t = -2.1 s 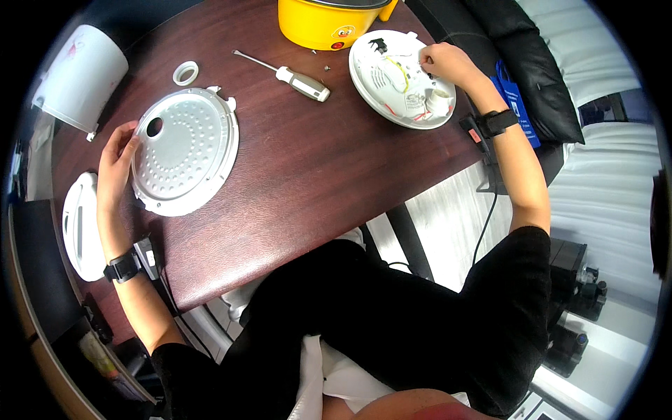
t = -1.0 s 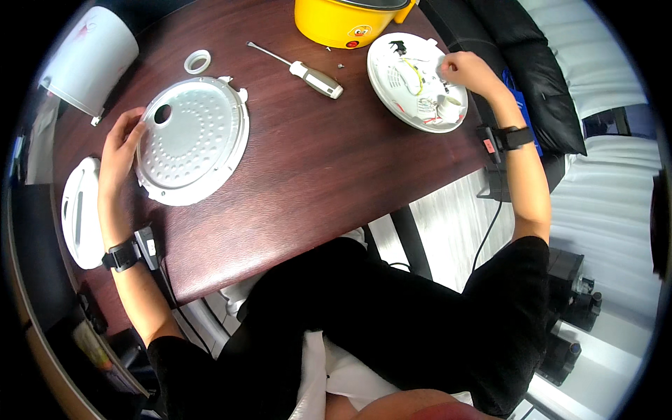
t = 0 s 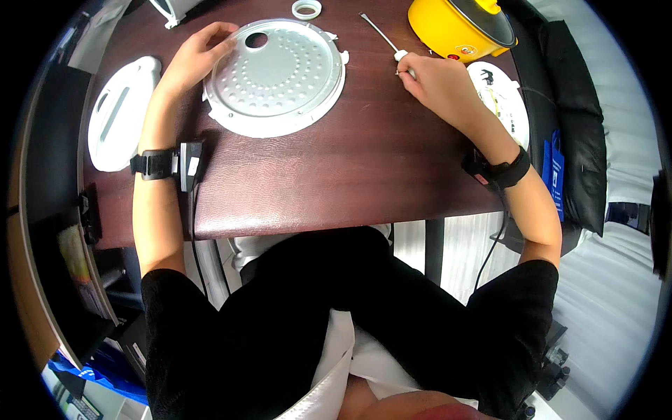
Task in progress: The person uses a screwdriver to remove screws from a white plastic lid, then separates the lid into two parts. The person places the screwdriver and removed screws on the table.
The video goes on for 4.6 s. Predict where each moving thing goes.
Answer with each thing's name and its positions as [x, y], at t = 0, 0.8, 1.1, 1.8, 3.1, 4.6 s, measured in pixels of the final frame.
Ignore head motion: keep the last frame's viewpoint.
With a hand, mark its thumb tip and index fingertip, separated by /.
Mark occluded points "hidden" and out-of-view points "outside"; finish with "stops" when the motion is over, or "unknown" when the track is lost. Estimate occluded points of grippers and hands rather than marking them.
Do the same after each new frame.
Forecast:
right hand: [405, 75]/[407, 71] [527, 110]/[525, 106] [516, 120]/[517, 120] [519, 114]/[520, 114] [514, 131]/[517, 131] [512, 103]/[504, 100]

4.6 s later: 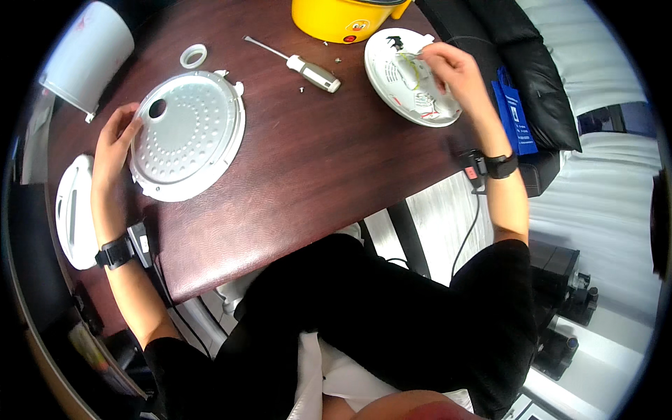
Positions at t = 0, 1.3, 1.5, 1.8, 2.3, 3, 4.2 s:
white cylindrical plastic part: [446, 105] [448, 73] [446, 87] [445, 92] [444, 97] stops
flat white plastic cover: [428, 78] [428, 78] [428, 78] [428, 74] [410, 59] [408, 68] [408, 68]
right hand: [424, 56]/[415, 57] [452, 70]/[457, 59] [446, 89]/[444, 76] [434, 76]/[437, 71] [423, 61]/[421, 62] [430, 90]/[439, 87] [343, 110]/[340, 112]

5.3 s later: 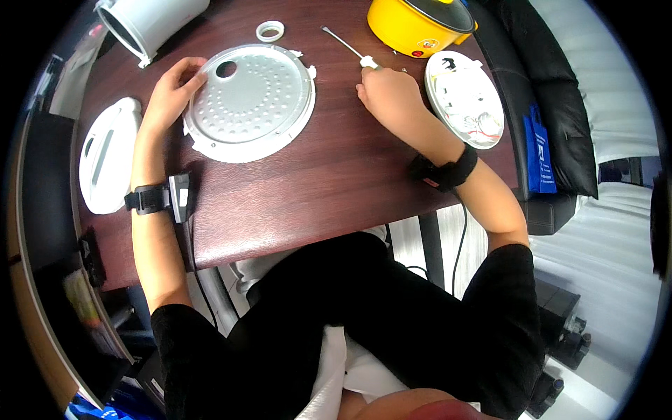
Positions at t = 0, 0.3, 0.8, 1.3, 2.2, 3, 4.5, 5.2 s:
screwdriver with gray and white handle: [368, 62] [368, 62] [368, 62] [368, 62] [382, 71] [433, 30] [351, 72] [351, 72]
left hand: [203, 75]/[206, 66] [209, 73]/[212, 61] [209, 73]/[211, 60] [197, 76]/[204, 60] [191, 82]/[203, 68] [189, 79]/[200, 69] [182, 77]/[190, 72] [181, 76]/[191, 72]
right hand: [360, 85]/[371, 83] [336, 87]/[341, 86] [337, 77]/[340, 79] [381, 65]/[392, 61] [381, 76]/[394, 83] [439, 36]/[420, 41] [379, 81]/[390, 91] [369, 71]/[376, 79]

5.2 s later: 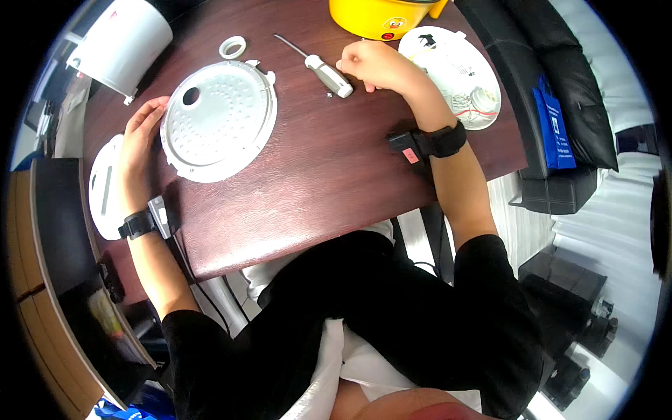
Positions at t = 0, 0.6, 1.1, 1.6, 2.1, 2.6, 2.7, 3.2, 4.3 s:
small silver screw: hidden [323, 49] [342, 55] [354, 59] [324, 54] stops
small silver screw: [343, 94] [343, 94] [343, 94] [343, 94] [343, 94] [343, 89] hidden hidden [379, 56]
right hand: [338, 65]/[349, 72] [327, 43]/[323, 64] [341, 49]/[350, 61] [356, 61]/[367, 68] [342, 72]/[333, 70] [352, 83]/[356, 81] [351, 70]/[355, 68] [338, 53]/[343, 52] [399, 39]/[396, 38]

